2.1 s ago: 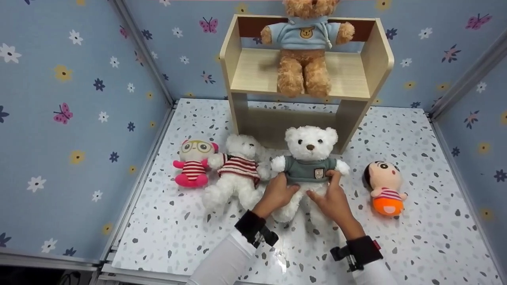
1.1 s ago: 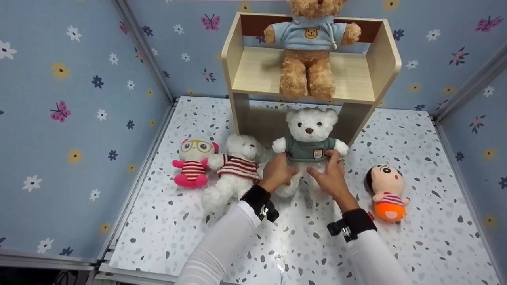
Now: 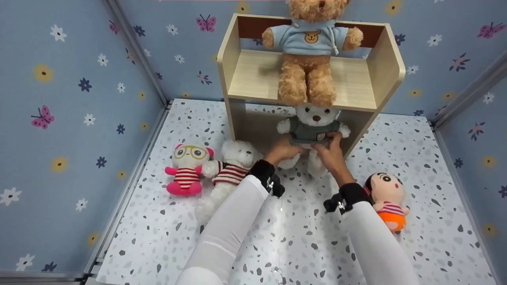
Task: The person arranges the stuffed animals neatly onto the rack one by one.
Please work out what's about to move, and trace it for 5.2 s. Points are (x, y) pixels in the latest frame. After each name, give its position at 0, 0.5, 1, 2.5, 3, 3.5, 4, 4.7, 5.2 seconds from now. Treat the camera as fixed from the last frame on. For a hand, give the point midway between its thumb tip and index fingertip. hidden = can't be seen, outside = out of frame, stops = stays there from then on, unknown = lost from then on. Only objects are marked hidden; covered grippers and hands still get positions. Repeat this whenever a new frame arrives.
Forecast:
white teddy bear in green sweater: (314, 131) (318, 124) stops
left hand: (298, 143) (305, 133) (311, 132) (302, 131) (298, 153) (292, 200) (280, 223) (264, 235) (224, 206)
right hand: (314, 135) (320, 125) (324, 122) (317, 126) (311, 140) (291, 181) (286, 209) (284, 216) (284, 217)

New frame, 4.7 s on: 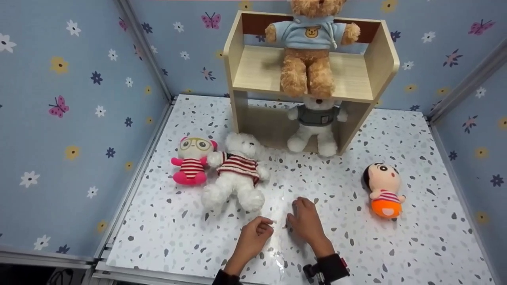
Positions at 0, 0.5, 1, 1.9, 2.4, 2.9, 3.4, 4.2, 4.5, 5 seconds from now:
white teddy bear in red striped sweater: (238, 167) (238, 167) (238, 167) (239, 168) (239, 168) (240, 172) (241, 172) (253, 175) (270, 177) (273, 196)
left hand: (266, 221) (229, 192) (212, 165) (213, 162) (220, 172) (222, 182) (215, 183) (210, 207) (220, 208) (246, 203)
right hand: (285, 204) (285, 205) (285, 205) (271, 189) (248, 185) (242, 190) (242, 193) (259, 195) (274, 193) (283, 201)

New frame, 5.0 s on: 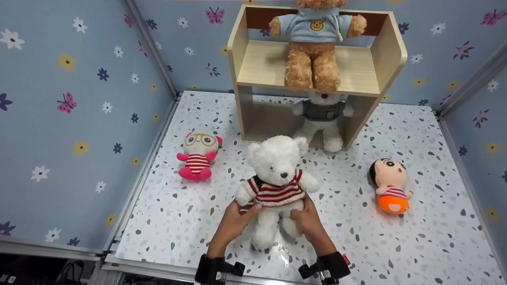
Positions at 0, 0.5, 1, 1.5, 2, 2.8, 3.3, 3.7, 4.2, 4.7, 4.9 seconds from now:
white teddy bear in red striped sweater: (277, 191) (271, 195) (273, 179) (271, 157) (274, 135) (277, 121) (275, 109) stops
left hand: (250, 197) (251, 193) (250, 175) (246, 153) (255, 132) (260, 112) (261, 111) (264, 113) (270, 133) (261, 182) (258, 191)
right hand: (288, 196) (283, 197) (277, 177) (272, 157) (274, 138) (269, 117) (267, 119) (265, 123) (280, 127) (298, 156) (310, 170)

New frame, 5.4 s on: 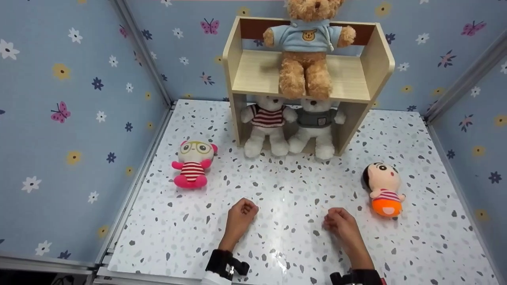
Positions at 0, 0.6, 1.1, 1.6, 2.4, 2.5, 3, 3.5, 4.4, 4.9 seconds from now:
Shin-chan doll with orange shorts: (384, 189) (384, 189) (382, 189) (378, 190) (371, 191) (371, 192) (352, 190) (330, 193) (319, 196) (323, 182)
left hand: (251, 203) (249, 205) (249, 204) (249, 204) (250, 204) (250, 204) (259, 203) (296, 198) (299, 198) (301, 186)
right hand: (323, 208) (392, 201) (395, 194) (383, 194) (368, 194) (368, 195) (348, 193) (323, 198) (313, 203) (316, 188)

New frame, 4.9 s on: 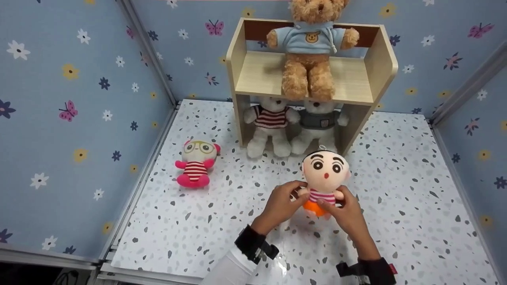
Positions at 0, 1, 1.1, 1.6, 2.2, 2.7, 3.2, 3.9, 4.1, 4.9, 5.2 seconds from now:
Shin-chan doll with orange shorts: (324, 184) (350, 108) (354, 100) (363, 72) (361, 58) (362, 60) (364, 57) stops
left hand: (303, 187) (322, 114) (324, 107) (336, 78) (338, 68) (339, 77) (340, 75) (343, 74) (338, 82) (273, 175) (255, 196)
right hand: (317, 189) (340, 115) (343, 107) (354, 78) (356, 65) (359, 69) (356, 67) (358, 73) (355, 80) (293, 175) (278, 198)

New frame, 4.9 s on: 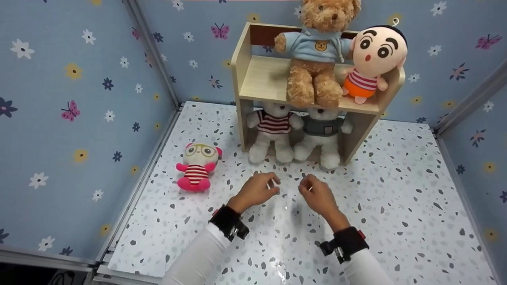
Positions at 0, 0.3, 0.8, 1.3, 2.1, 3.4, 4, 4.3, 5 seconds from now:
left hand: (275, 182) (255, 202) (228, 197) (194, 201) (193, 198) (172, 182) (186, 157) (189, 160) (191, 166)
right hand: (295, 182) (279, 205) (286, 205) stops

